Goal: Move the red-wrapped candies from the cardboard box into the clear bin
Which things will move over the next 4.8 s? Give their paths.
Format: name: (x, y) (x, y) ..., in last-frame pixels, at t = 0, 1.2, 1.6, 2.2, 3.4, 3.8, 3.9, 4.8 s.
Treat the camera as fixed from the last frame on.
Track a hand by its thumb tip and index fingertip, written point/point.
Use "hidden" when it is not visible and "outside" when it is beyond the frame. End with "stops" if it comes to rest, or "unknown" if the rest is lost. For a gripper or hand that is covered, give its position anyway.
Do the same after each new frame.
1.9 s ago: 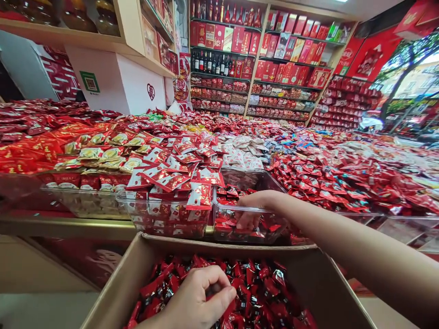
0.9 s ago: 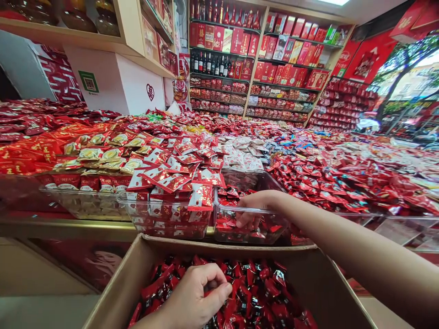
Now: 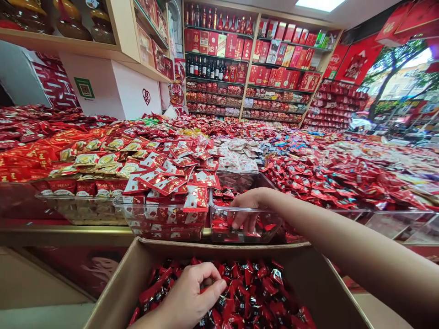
red and black wrapped candy: hidden hidden hidden hidden (220, 263) (251, 226) (263, 195) hidden
right hand: (232, 228)/(233, 229) (244, 229)/(245, 228) (240, 188)/(238, 187) (243, 189)/(245, 188) (226, 306)/(223, 287) (266, 240)/(262, 242) (269, 204)/(268, 208) (252, 222)/(254, 219)

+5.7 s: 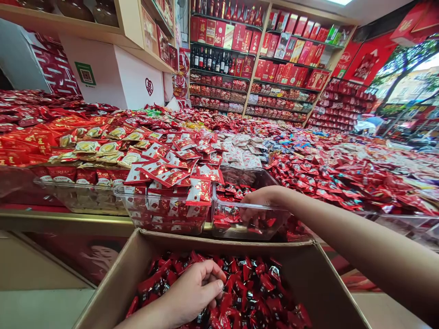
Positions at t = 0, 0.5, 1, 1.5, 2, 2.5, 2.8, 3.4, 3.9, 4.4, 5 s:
red and black wrapped candy: hidden hidden hidden (239, 279) (234, 264) (233, 261) (231, 262) (239, 255) (242, 197) hidden hidden
red and black wrapped candy: hidden hidden hidden (217, 271) (208, 268) (213, 271) (210, 270) (214, 280) (212, 282) (213, 289) (215, 286)
left hand: (222, 283)/(225, 284) (220, 302)/(225, 299) outside/(211, 324) (231, 275)/(231, 258) (226, 262)/(225, 263) (228, 258)/(226, 263) (227, 260)/(229, 273) (217, 249)/(227, 263) (218, 255)/(226, 272) (221, 262)/(225, 276) (223, 262)/(227, 276)
right hand: (245, 224)/(247, 224) (260, 202)/(257, 203) outside/(215, 326) (237, 302)/(228, 273) (238, 290)/(238, 260) (242, 270)/(232, 265) (240, 273)/(236, 274) (247, 272)/(243, 261) (253, 198)/(247, 199) (245, 225)/(241, 222) (245, 223)/(241, 224)

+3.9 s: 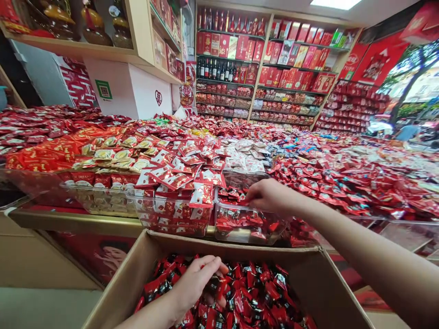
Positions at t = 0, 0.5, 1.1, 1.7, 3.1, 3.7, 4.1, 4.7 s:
red and black wrapped candy: (214, 282) (215, 289) (217, 287) (218, 274) (229, 273) (239, 262) (239, 264) (239, 267)
left hand: (220, 256)/(228, 273) (224, 263)/(227, 277) (225, 264)/(229, 278) (216, 256)/(228, 259) (224, 259)/(233, 268) (236, 268)/(230, 244) (231, 263)/(230, 246) (234, 268)/(236, 253)
right hand: (254, 201)/(248, 202) (247, 227)/(243, 225) (247, 226)/(243, 227) (241, 209)/(239, 209) (242, 287)/(241, 287) (248, 265)/(247, 257) (249, 267)/(246, 260) (246, 268)/(244, 271)

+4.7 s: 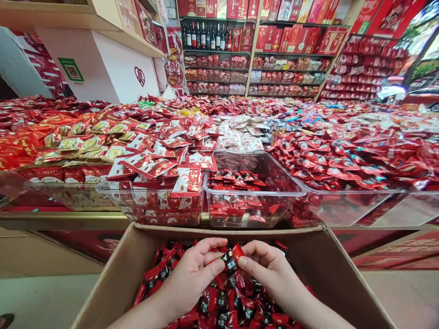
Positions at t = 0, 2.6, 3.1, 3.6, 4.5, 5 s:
right hand: (240, 260)/(239, 261) (254, 167)/(254, 167) unknown

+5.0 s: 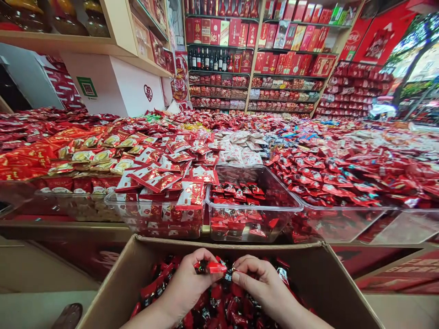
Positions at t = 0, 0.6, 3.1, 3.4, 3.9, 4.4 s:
red and black wrapped candy: (230, 273) (238, 269) hidden hidden hidden hidden
red and black wrapped candy: (211, 267) (213, 273) hidden (200, 265) (216, 263) (216, 258)
red and black wrapped candy: hidden hidden hidden hidden (235, 262) (232, 287)
right hand: (235, 275)/(235, 283) (243, 258)/(243, 268) (237, 180)/(237, 181) (223, 308)/(217, 276) (245, 259)/(246, 263) (238, 286)/(238, 288)

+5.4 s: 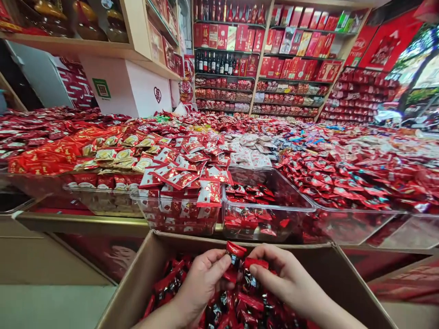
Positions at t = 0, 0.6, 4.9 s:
red and black wrapped candy: (234, 260) (243, 270) hidden
left hand: (231, 256)/(239, 254) (244, 280)/(245, 259) unknown
right hand: (253, 266)/(248, 266) (252, 267)/(250, 270) (256, 220)/(261, 220)

